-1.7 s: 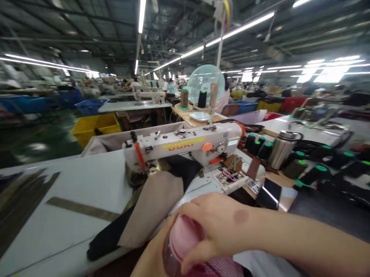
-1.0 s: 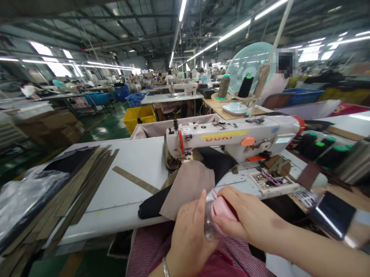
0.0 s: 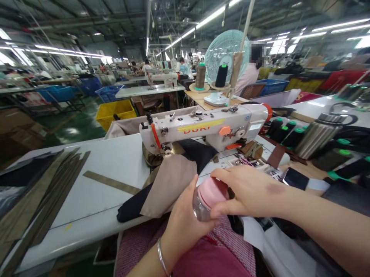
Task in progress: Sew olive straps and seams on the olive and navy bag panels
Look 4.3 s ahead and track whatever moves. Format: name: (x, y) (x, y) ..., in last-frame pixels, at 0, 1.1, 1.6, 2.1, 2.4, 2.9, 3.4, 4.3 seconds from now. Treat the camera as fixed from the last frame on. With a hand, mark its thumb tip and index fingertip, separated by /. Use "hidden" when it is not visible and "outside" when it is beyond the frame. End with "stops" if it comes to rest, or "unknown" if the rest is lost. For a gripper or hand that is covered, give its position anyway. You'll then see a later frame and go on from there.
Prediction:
clear bottle with pink lid: (209, 199) (213, 203) (323, 155) hidden hidden hidden hidden hidden
olive fabric strap: (112, 182) (112, 182) (112, 182) (112, 182) (112, 182) (112, 182) (117, 187) (84, 186)
left hand: (216, 220)/(196, 177) (214, 212)/(198, 176) unknown
right hand: (216, 214)/(216, 183) (208, 225)/(207, 186) (323, 141)/(333, 144) (226, 168)/(233, 173) (172, 187)/(179, 193) (166, 180)/(172, 181) (170, 178)/(166, 176) (163, 191)/(168, 186)

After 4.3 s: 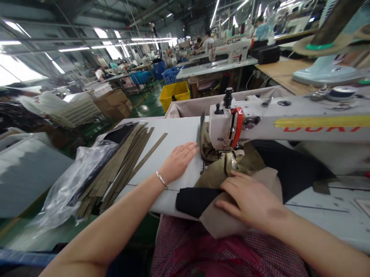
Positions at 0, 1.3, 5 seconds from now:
olive and navy bag panel with beige lining: (234, 185) (225, 166) (228, 167)
left hand: (186, 158)/(198, 150) (214, 179)/(225, 169) (210, 171)/(218, 163)
right hand: (219, 201)/(225, 195) (230, 183)/(224, 182) unknown

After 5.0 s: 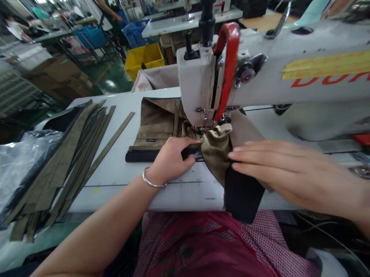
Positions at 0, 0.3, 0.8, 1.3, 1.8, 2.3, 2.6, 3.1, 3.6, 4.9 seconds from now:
olive and navy bag panel with beige lining: (211, 146) (210, 145) (208, 144) (208, 143) (208, 142) (207, 140) (200, 139) (198, 158) (203, 147) (205, 147)
left hand: (190, 154)/(199, 144) (187, 147)/(192, 140) (192, 152)/(202, 140) (197, 160)/(205, 150) (197, 159)/(205, 150) (194, 155)/(203, 143) (142, 151)/(139, 130) (194, 235)/(210, 216) (208, 164)/(214, 155) (216, 155)/(212, 156)

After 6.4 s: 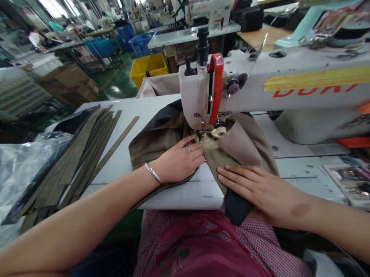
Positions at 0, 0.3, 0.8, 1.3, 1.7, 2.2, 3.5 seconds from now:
left hand: (200, 165)/(198, 163) (197, 164)/(205, 160) (197, 157)/(205, 150) (192, 141)/(196, 150) (195, 145)/(197, 152) (200, 167)/(207, 154) (201, 156)/(205, 146)
right hand: (248, 211)/(221, 180) (246, 200)/(219, 179) (243, 203)/(218, 182) (235, 199)/(210, 181) (235, 198)/(210, 180) (237, 205)/(212, 184) (222, 145)/(224, 133)

